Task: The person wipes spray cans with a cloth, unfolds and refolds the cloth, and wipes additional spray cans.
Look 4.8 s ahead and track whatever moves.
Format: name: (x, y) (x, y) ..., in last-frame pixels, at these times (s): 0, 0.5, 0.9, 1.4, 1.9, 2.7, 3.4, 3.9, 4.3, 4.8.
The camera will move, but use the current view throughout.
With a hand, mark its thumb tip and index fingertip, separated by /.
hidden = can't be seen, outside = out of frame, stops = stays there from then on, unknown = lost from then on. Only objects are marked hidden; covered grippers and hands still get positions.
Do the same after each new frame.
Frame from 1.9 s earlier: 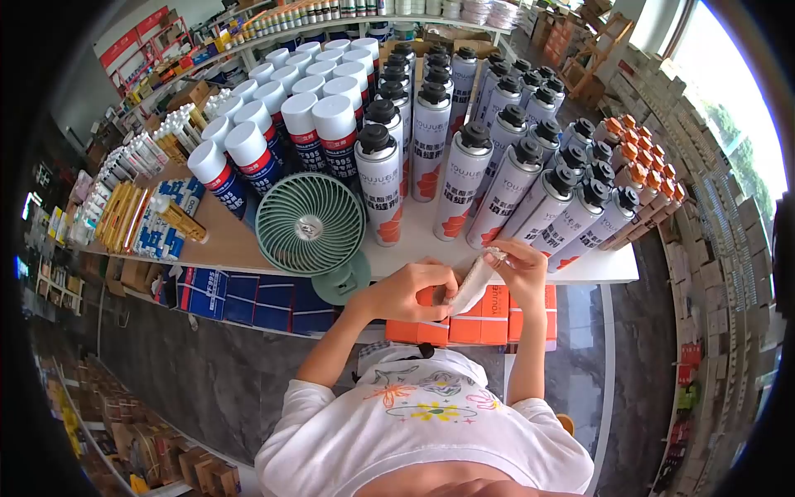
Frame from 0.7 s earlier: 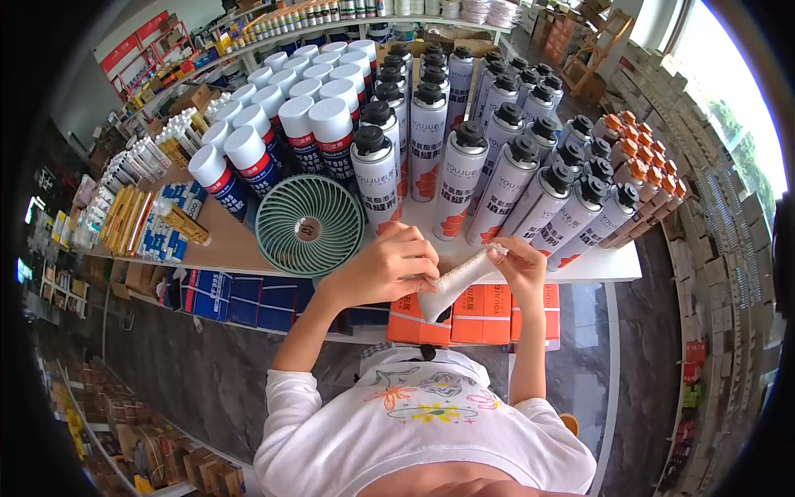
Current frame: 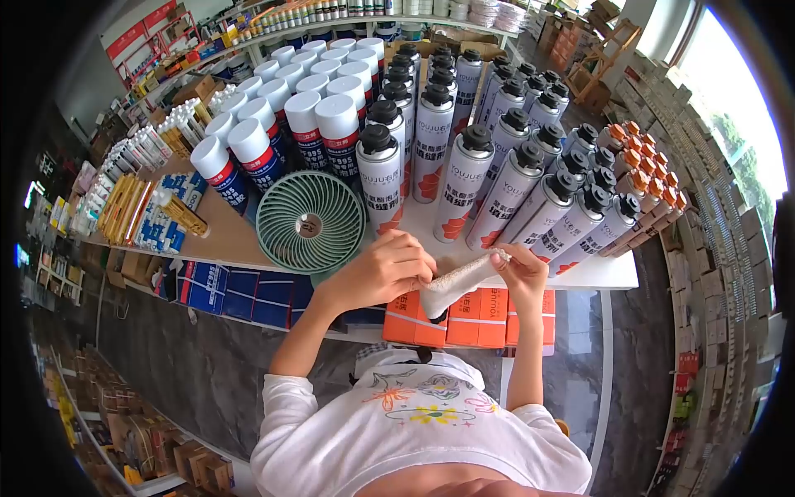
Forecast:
white cleaning cloth: (456, 282) (438, 300) (453, 286) (449, 273) (444, 274) (428, 297) (440, 289) (429, 269) (414, 264) (450, 294)
left hand: (426, 289)/(425, 283) (429, 298)/(437, 292) (411, 284)/(414, 276) (413, 267)/(413, 250) (438, 276)/(430, 249) (433, 278)/(434, 267) (450, 283)/(443, 261) (447, 263)/(444, 241) (431, 232)/(419, 202) (417, 236)/(405, 232)
right hand: (490, 256)/(492, 248) (474, 262)/(475, 254) (484, 260)/(486, 252) (486, 251)/(489, 245) (474, 250)/(477, 242) (442, 246)/(430, 243) (435, 237)/(432, 233) (411, 295)/(417, 256) (404, 317)/(398, 289) (453, 292)/(444, 266)

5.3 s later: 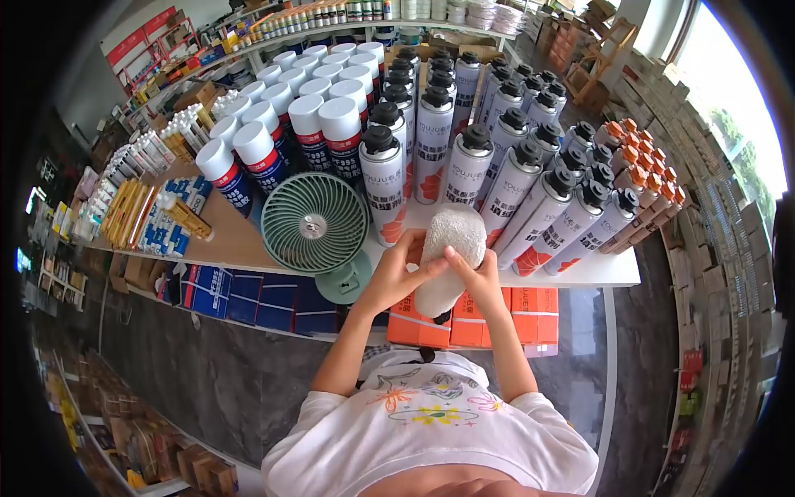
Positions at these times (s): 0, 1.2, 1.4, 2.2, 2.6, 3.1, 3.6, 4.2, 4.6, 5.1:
white cleaning cloth: (450, 257) (417, 242) (406, 231) (410, 234) (406, 228) (424, 209) (440, 231) (433, 224) (440, 227) (425, 217)
left hand: (445, 264)/(435, 239) (420, 252)/(404, 200) (400, 238)/(388, 198) (418, 241)/(404, 201) (416, 233)/(397, 203) (420, 227)/(419, 208) (431, 248)/(434, 231) (432, 243)/(427, 222) (440, 248)/(436, 220) (429, 229)/(422, 206)
right hand: (446, 250)/(442, 245) (501, 260)/(426, 227) (522, 219)/(434, 208) (427, 240)/(423, 216) (482, 216)/(422, 210) (497, 223)/(442, 194) (488, 220)/(444, 187) (520, 220)/(464, 174) (521, 216)/(469, 172) (472, 197)/(490, 179)

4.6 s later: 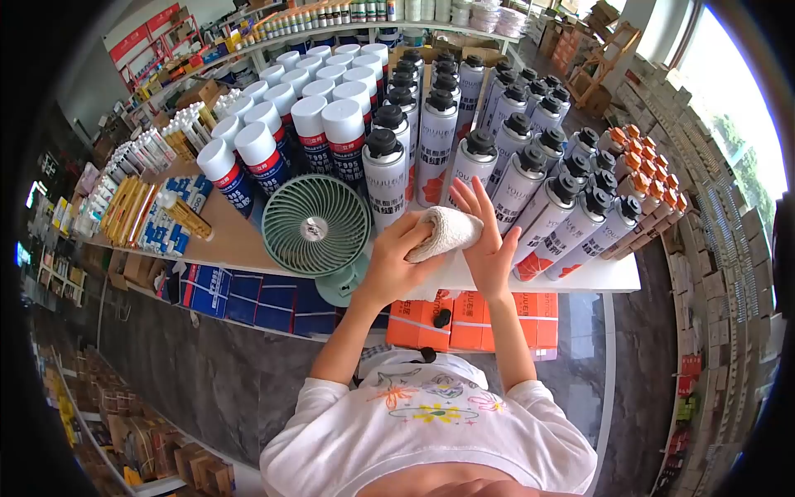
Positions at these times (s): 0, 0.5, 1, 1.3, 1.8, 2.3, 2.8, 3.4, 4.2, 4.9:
white cleaning cloth: (443, 232) (428, 222) (423, 231) (414, 234) (413, 243) (389, 239) (372, 237) (371, 169) (426, 188) (430, 184)
white spray can with black top: (470, 178) (470, 178) (469, 188) (467, 187) (464, 194) (439, 228) (421, 231) (415, 238) (429, 258) (432, 264)
left hand: (443, 253)/(439, 226) (432, 234)/(425, 211) (429, 231)/(420, 211) (419, 237)/(411, 217) (419, 245)/(412, 223) (396, 239)/(387, 221) (379, 240)/(371, 220) (373, 190)/(369, 169) (419, 217)/(439, 205) (416, 209)/(438, 187)
right hand: (525, 223)/(473, 177) (475, 203)/(493, 184) (457, 183)/(501, 163) (443, 179)/(496, 165) (448, 186)/(489, 171) (425, 222)/(464, 193) (413, 231)/(451, 202) (407, 225)/(463, 180) (409, 218)/(442, 175) (408, 220)/(442, 180)

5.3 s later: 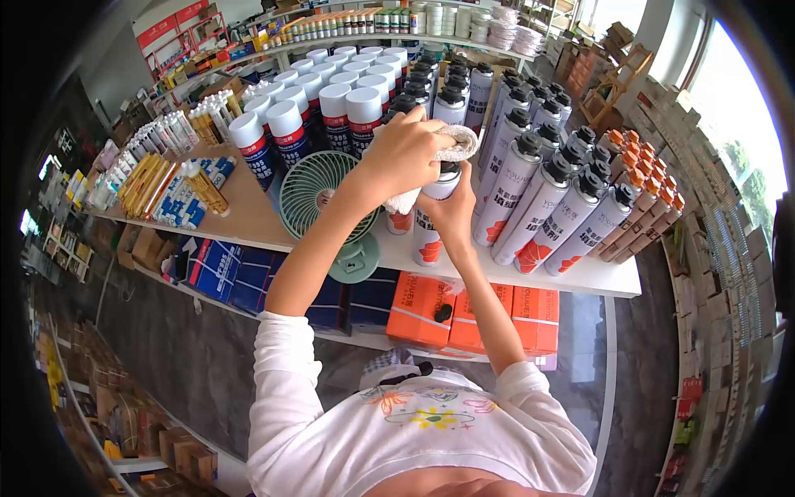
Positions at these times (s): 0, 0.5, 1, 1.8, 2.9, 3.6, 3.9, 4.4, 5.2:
white cleaning cloth: (437, 152) (431, 153) (427, 149) (441, 146) (426, 150) (423, 163) (424, 161) (423, 157) (413, 156)
left hand: (428, 157)/(446, 142) (427, 176)/(438, 161) (426, 154)/(444, 134) (428, 161)/(449, 146) (425, 152)/(441, 133) (417, 188)/(431, 175) (429, 188)/(431, 183) (418, 178)/(421, 172) (411, 170)/(415, 152)

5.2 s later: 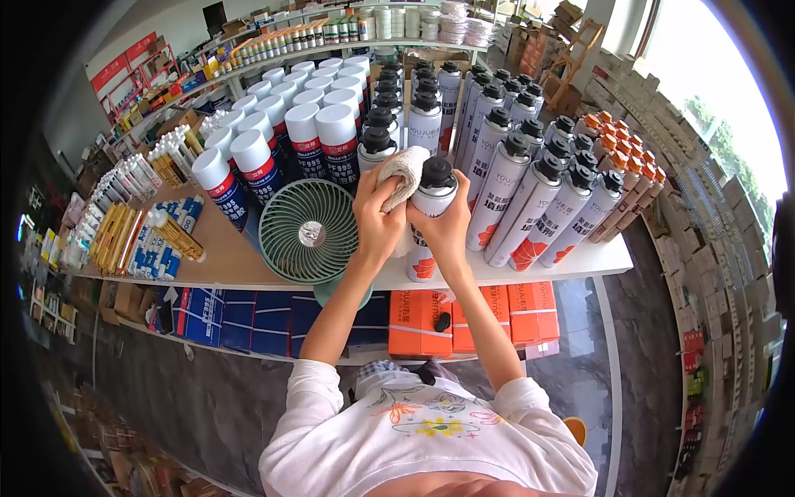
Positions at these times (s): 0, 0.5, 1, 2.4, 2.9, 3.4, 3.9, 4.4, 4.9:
white cleaning cloth: (401, 175) (401, 177) (402, 176) (405, 187) (412, 173) (401, 181) (393, 180) (397, 181) (382, 206)
white spray can with black top: (429, 224) (427, 223) (427, 227) (435, 222) (434, 214) (439, 210) (438, 212) (439, 214) (432, 221)
left hand: (401, 191)/(403, 171) (397, 196)/(407, 175) (393, 198)/(408, 172) (396, 205)/(407, 189) (407, 199)/(417, 177) (416, 200)/(420, 186) (417, 189)/(419, 175) (418, 193)/(422, 178) (373, 219)/(388, 198)
right hand: (406, 202)/(449, 170) (402, 199)/(443, 171) (406, 217)/(436, 171) (416, 197)/(460, 173) (411, 193)/(458, 173) (415, 194)/(460, 172) (422, 192)/(461, 171) (422, 187)/(464, 168) (418, 204)/(474, 161)

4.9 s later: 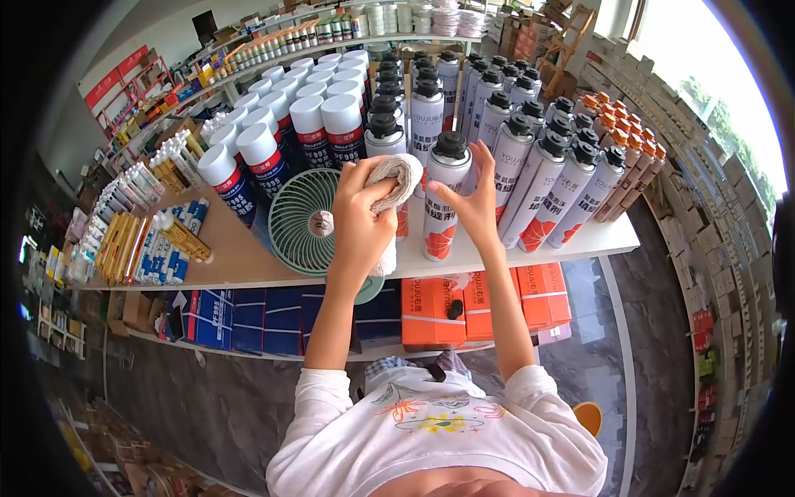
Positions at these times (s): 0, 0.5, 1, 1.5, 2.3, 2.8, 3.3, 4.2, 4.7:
white cleaning cloth: (394, 186) (394, 189) (421, 168) (415, 167) (410, 171) (398, 180) (395, 186) (423, 153) (406, 166)
white spray can with black top: (442, 201) (441, 200) (448, 187) (447, 184) (444, 189) (438, 202) (438, 202) (450, 203) (451, 202)
left hand: (386, 200)/(399, 177) (387, 202)/(397, 181) (429, 191)/(430, 174) (432, 179)/(431, 166) (424, 184)/(428, 171) (393, 193)/(405, 171) (390, 200)/(402, 178) (419, 174)/(431, 156) (401, 182)/(413, 162)
right hand: (427, 185)/(480, 141) (422, 187)/(435, 159) (416, 180)/(454, 159) (421, 177)/(457, 157) (417, 182)/(458, 162) (413, 189)/(466, 158) (426, 184)/(447, 153) (428, 173)/(471, 166) (429, 200)/(459, 152)

